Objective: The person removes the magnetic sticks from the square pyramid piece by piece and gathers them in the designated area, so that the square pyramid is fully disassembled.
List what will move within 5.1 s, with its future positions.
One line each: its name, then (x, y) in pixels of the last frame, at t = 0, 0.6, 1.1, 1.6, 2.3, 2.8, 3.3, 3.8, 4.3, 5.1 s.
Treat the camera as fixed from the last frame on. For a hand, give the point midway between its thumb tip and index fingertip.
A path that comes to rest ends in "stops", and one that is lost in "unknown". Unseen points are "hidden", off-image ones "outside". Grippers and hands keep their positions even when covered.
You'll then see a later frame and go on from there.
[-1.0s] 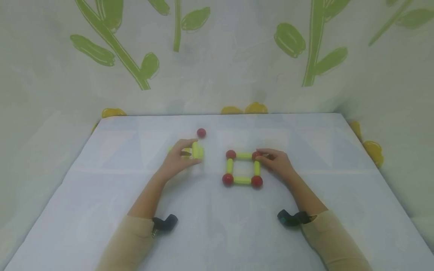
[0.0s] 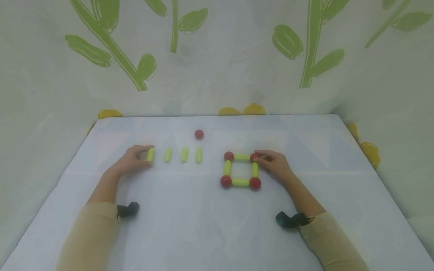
red magnetic ball: (226, 181) (226, 181) (226, 181) (226, 181) (226, 183) (226, 182) (224, 183) (216, 169) (198, 141) (184, 135)
left hand: (151, 155) (150, 152) (177, 154) (217, 172) (227, 188) (228, 187) (227, 188) (218, 171) (200, 142) (183, 133)

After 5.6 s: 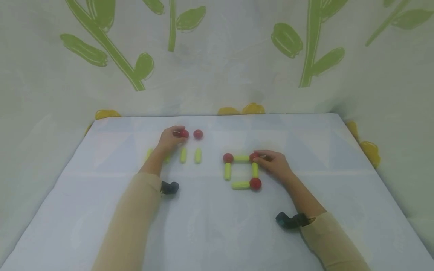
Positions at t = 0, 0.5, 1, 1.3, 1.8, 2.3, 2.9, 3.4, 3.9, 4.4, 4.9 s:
yellow-green magnetic stick: (227, 172) (227, 172) (227, 172) (227, 172) (227, 172) (227, 172) (227, 172) (228, 172) (227, 175) (221, 181) (205, 181)
left hand: (183, 133) (181, 131) (179, 131) (183, 133) (184, 132) (183, 130) (211, 147) (230, 171) (230, 175) (222, 181) (206, 182)

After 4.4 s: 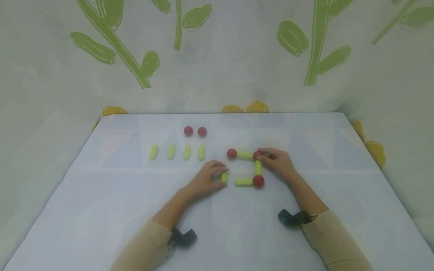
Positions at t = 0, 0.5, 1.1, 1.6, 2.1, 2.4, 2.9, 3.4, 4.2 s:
yellow-green magnetic stick: (224, 177) (209, 178) (201, 174) stops
yellow-green magnetic stick: (244, 182) (244, 182) (244, 182) (244, 182) (244, 182) (244, 182) (245, 185) (245, 192) (226, 179)
left hand: (226, 178) (210, 179) (200, 176) (199, 176) (206, 175) (227, 186) (248, 189) (246, 194) (226, 181)

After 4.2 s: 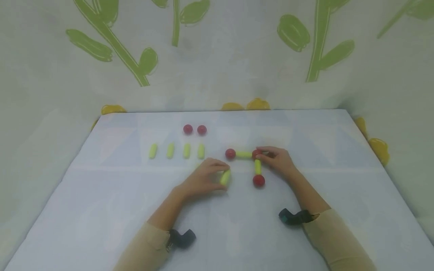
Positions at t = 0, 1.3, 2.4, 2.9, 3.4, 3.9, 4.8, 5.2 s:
yellow-green magnetic stick: (225, 178) (184, 172) stops
red magnetic ball: (231, 154) (231, 154) (230, 155) (229, 155) (229, 155) (220, 145) (179, 141) (173, 133)
left hand: (226, 180) (185, 173) (236, 153) (235, 153) (233, 154) (222, 143) (179, 139) (171, 130)

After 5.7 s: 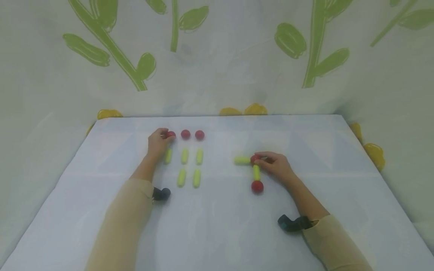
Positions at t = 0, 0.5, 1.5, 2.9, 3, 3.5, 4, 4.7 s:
yellow-green magnetic stick: (243, 160) (243, 160) (242, 164) (241, 178) (241, 178) (241, 186) (241, 187) (208, 181)
yellow-green magnetic stick: (256, 173) (256, 173) (257, 176) (259, 185) stops
red magnetic ball: (257, 187) (257, 187) (259, 191) (267, 199) stops
red magnetic ball: (255, 160) (255, 160) (255, 162) (253, 171) stops
left hand: (168, 133) (170, 132) (182, 137) (243, 178) (244, 179) (249, 186) (246, 190) (212, 183)
right hand: (254, 159) (254, 159) (254, 162) (250, 170) stops

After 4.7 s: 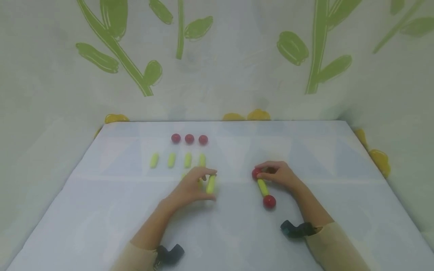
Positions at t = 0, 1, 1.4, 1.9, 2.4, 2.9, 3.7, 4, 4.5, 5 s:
yellow-green magnetic stick: (211, 184) (165, 180) stops
yellow-green magnetic stick: (263, 187) (262, 188) (261, 188) (261, 188) (261, 187) (262, 188) (256, 182) (254, 179) (249, 177) (249, 177)
red magnetic ball: (269, 202) (268, 202) (267, 204) (266, 203) (266, 203) (266, 202) (252, 197) (246, 190) (235, 179) (236, 180)
left hand: (215, 186) (167, 181) (168, 181) (179, 178) (220, 190) (256, 196) (256, 200) (248, 193) (239, 181) (241, 181)

